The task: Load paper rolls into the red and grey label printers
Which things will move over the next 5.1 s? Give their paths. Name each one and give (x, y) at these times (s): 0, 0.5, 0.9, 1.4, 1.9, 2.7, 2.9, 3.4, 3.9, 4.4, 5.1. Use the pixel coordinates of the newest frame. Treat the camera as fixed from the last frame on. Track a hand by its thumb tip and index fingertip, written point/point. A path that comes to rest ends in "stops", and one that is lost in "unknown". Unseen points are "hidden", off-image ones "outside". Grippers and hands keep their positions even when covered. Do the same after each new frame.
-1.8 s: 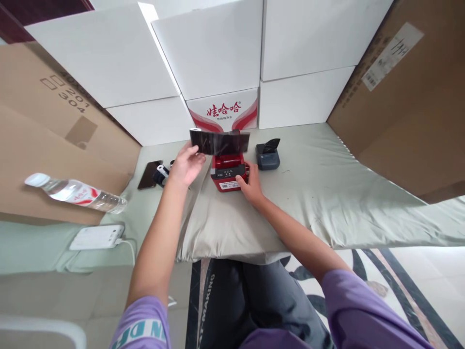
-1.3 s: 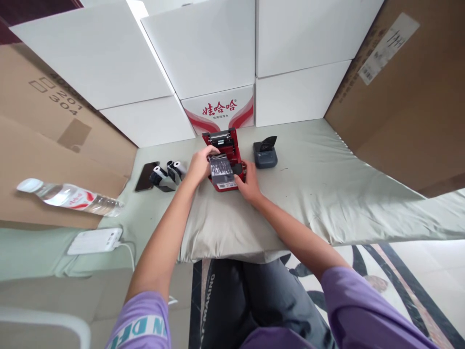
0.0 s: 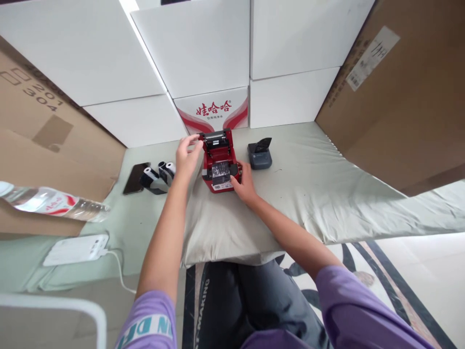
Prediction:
red label printer: (222, 169) (221, 169) (221, 169) (220, 169) (221, 170) (221, 160) (222, 159) (223, 155) stops
small grey label printer: (259, 156) (259, 156) (259, 156) (259, 156) (258, 154) (255, 169) (254, 169) (253, 170) (247, 186) (244, 187) (240, 190)
left hand: (204, 142)/(201, 139) (209, 161)/(204, 152) (210, 163)/(206, 153) (203, 162)/(207, 155) (201, 163)/(204, 155) (227, 169)/(216, 153) (228, 169)/(208, 149) (228, 174)/(207, 151) (229, 181)/(232, 179) (228, 197)/(235, 186) (225, 191)/(230, 190)
right hand: (230, 176)/(234, 162) (238, 168)/(238, 161) (234, 159)/(235, 159) (235, 171)/(238, 165) (250, 165)/(266, 148) (248, 179)/(260, 163) (247, 180)/(258, 165) (247, 180)/(258, 164) (240, 199)/(254, 176) (236, 202)/(248, 177) (233, 209)/(250, 175)

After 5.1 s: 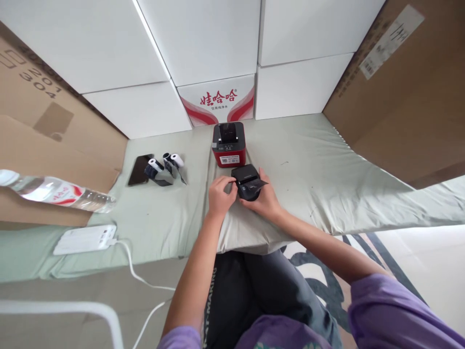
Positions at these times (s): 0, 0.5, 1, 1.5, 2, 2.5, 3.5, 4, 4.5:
small grey label printer: (247, 182) (235, 190) (237, 192) (236, 192) (236, 191) (232, 188) stops
black paper roll: hidden (234, 188) (236, 188) (233, 185) (234, 183) (187, 154) (188, 163) (189, 159) (189, 159)
white paper roll with black tail: (154, 169) (154, 169) (154, 169) (154, 169) (154, 169) (154, 169) (154, 169) (151, 167) (133, 140)
left hand: (233, 183)/(237, 182) (229, 184)/(231, 185) (229, 185)/(229, 183) (229, 189)/(229, 183) (232, 190)/(229, 188) (190, 146)/(186, 148) (195, 149)/(183, 151) (161, 153)/(159, 152) (138, 143)/(139, 138)
right hand: (240, 200)/(258, 166) (234, 216)/(245, 172) (235, 214)/(244, 171) (234, 214)/(243, 172) stops

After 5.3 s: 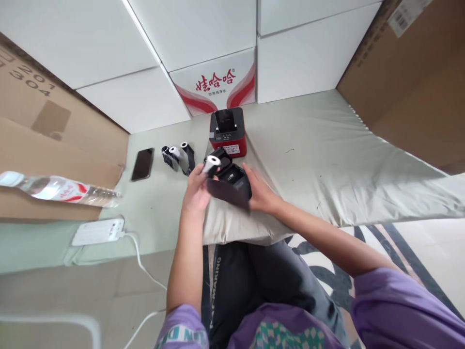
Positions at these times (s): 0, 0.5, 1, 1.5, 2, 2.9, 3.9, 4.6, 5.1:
small grey label printer: (234, 176) (231, 177) (234, 177) (235, 177) (235, 178) (236, 185) (270, 137) (263, 135) (263, 135)
white paper roll with black tail: (211, 165) (227, 171) (229, 171) (231, 173) (234, 178) hidden hidden hidden hidden
left hand: (209, 171)/(209, 171) (229, 173)/(228, 169) (227, 174)/(229, 167) (229, 177)/(235, 166) (218, 167)/(220, 163) (233, 177)/(229, 166) (230, 173)/(230, 167) (218, 158)/(210, 145) (228, 157)/(219, 142)
right hand: (234, 206)/(241, 163) (234, 205)/(242, 164) (234, 207)/(246, 158) (234, 205)/(245, 159) (233, 206)/(246, 160) (235, 204)/(244, 160) (262, 151)/(281, 131) (242, 146)/(249, 126) (234, 153)/(245, 130)

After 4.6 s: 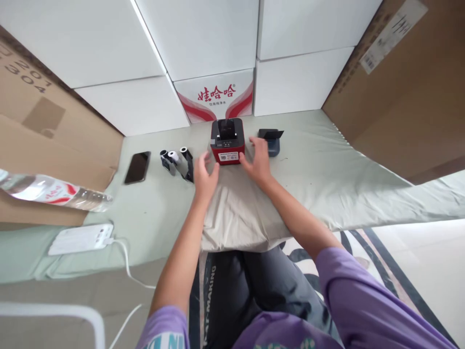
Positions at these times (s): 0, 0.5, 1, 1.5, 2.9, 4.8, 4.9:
black paper roll: hidden hidden (229, 132) (229, 132) (227, 138) (191, 155) (191, 155)
left hand: (217, 163)/(210, 151) (226, 162)/(219, 148) (231, 158)/(218, 152) (228, 158)/(218, 149) (229, 158)/(214, 145) (240, 164)/(231, 150) (238, 165)/(232, 152)
right hand: (241, 153)/(248, 135) (233, 159)/(244, 139) (233, 159)/(244, 139) (234, 159)/(244, 140) (232, 143)/(229, 141) (185, 138)/(185, 132) (185, 128)/(182, 123)

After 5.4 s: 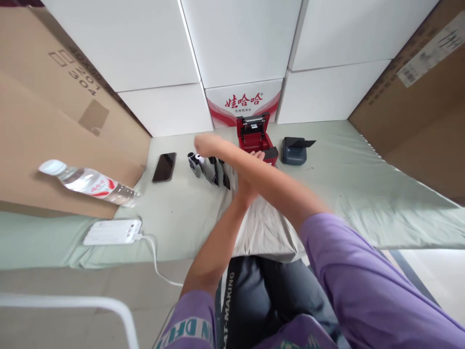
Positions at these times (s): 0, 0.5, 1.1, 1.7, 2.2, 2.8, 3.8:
black paper roll: (214, 162) (212, 158) (263, 94) (259, 139) (255, 145) (256, 149) hidden
left hand: (267, 170)/(265, 155) (266, 167)/(258, 153) (261, 169)/(258, 153) (259, 168)/(260, 162) (255, 167)/(258, 161) (253, 166)/(255, 161) (250, 163)/(244, 152)
right hand: (205, 155)/(200, 155) (206, 157)/(206, 151) (259, 98)/(252, 97) (265, 143)/(256, 135) (261, 146)/(252, 141) (262, 118)/(260, 113) (260, 140)/(258, 136)

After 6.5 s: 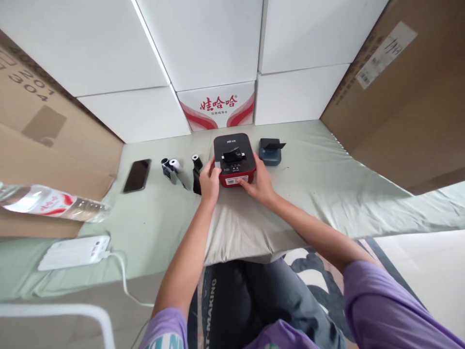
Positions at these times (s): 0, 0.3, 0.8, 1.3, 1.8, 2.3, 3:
left hand: (218, 169)/(221, 159) (219, 170)/(221, 168) (218, 170)/(217, 167) (213, 168)/(214, 168) (219, 165)/(215, 173) stops
right hand: (236, 179)/(249, 151) (237, 185)/(250, 158) (237, 186)/(251, 158) (248, 176)/(255, 159) (258, 167)/(256, 169) stops

